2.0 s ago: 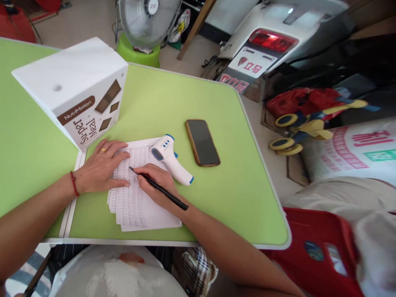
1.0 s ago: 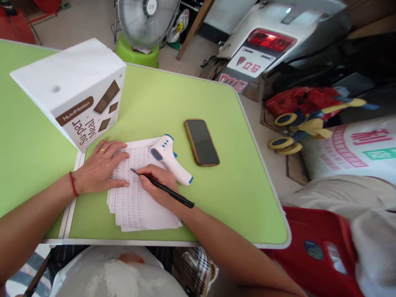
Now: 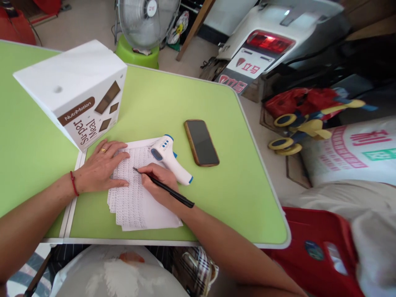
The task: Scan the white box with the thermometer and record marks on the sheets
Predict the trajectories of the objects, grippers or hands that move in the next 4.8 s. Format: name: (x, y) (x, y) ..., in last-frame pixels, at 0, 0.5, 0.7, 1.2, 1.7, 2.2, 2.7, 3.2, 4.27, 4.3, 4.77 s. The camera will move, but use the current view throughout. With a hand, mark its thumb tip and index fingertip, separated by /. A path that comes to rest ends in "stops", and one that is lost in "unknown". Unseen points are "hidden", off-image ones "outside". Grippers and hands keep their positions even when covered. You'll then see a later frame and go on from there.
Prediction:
black pen: (164, 187) (165, 187) (168, 187) (160, 192) (163, 189) (163, 191) (164, 190) (167, 189) (169, 191) (169, 191) (146, 186)
left hand: (128, 184)/(128, 159) (128, 184)/(128, 160) (128, 184)/(128, 160) (128, 184)/(128, 160) (128, 183)/(128, 159) (128, 184)/(128, 159) (128, 183)/(127, 159) (128, 183)/(128, 159) (127, 181)/(128, 159) (128, 180)/(128, 159) (104, 154)/(62, 118)
right hand: (144, 175)/(137, 174) (145, 175)/(138, 175) (146, 176)/(139, 176) (140, 179)/(132, 179) (143, 177)/(135, 178) (143, 179)/(135, 181) (145, 178)/(136, 179) (145, 178)/(137, 179) (147, 178)/(140, 180) (147, 177)/(140, 179) (152, 172)/(138, 167)

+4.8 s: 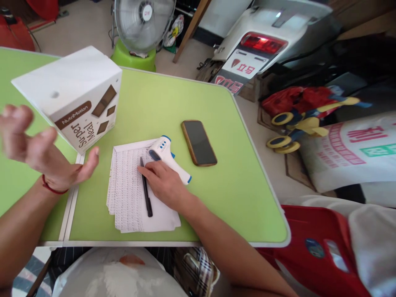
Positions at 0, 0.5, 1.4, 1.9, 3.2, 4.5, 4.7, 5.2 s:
white NutriMotion box: (73, 97) (94, 111) (124, 131) (128, 131) (127, 131) (99, 102) (85, 97) (84, 102)
white and blue infrared thermometer: (169, 159) (164, 155) (150, 179) (146, 179) (150, 179) (152, 162) (163, 156) (164, 158)
right hand: (151, 173)/(137, 169) (160, 163)/(167, 153) (145, 204)/(144, 197) (138, 204)/(136, 191) (142, 200)/(141, 198) (147, 180)/(148, 162) (159, 167)/(162, 155) (163, 166)/(164, 151)

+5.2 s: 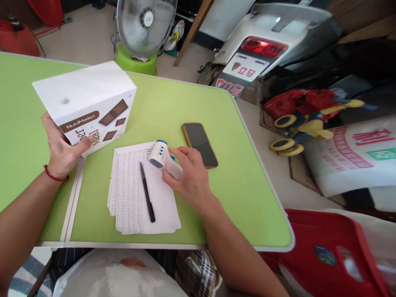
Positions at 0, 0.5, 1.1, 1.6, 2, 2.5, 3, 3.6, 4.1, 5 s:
black pen: (147, 192) (154, 192) (171, 186) (162, 188) (165, 190) (166, 188) (167, 188) (169, 190) stops
left hand: (99, 144)/(63, 112) (110, 158)/(89, 152) (129, 184)/(131, 166) (129, 183)/(129, 170) unknown
right hand: (164, 168)/(165, 153) (149, 178)/(139, 172) (149, 174)/(141, 170) (141, 175)/(134, 175) (142, 177)/(135, 177) (143, 177)/(136, 177) (144, 175)/(137, 175) (145, 176)/(138, 177) stops

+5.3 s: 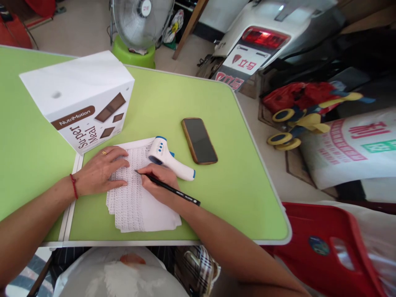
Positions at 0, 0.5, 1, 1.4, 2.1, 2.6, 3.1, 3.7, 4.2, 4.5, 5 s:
white NutriMotion box: (82, 99) (82, 99) (82, 99) (82, 99) (82, 99) (85, 100) (89, 100) (123, 129) stops
white and blue infrared thermometer: (169, 159) (169, 159) (169, 159) (169, 159) (169, 159) (163, 155) (167, 150) (150, 176) stops
black pen: (168, 187) (168, 187) (169, 187) (171, 190) (149, 189) (157, 216) stops
right hand: (145, 175)/(137, 176) (145, 175)/(137, 176) (146, 174)/(139, 175) (148, 176)/(141, 177) (151, 174)/(137, 169) (165, 165)/(166, 148) (162, 167)/(165, 152) (137, 199)/(139, 195) (133, 199)/(136, 193) stops

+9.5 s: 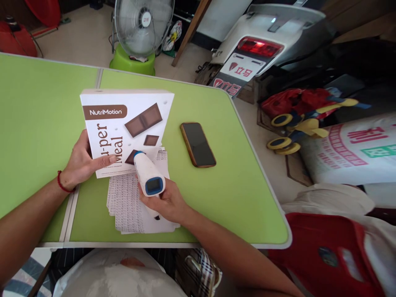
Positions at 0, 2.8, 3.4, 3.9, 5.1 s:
white NutriMotion box: (126, 132) (78, 96) stops
white and blue infrared thermometer: (149, 177) (171, 157) stops
black pen: (157, 217) (148, 162) (159, 168) (167, 169) (156, 173)
left hand: (118, 158)/(106, 135) outside/(193, 268) (180, 261)/(177, 255) (181, 255)/(176, 251) (177, 255)/(176, 251)
right hand: (138, 197)/(142, 192) (148, 159)/(133, 151) (137, 159)/(135, 157) (140, 163)/(138, 162) (137, 165)/(131, 165)

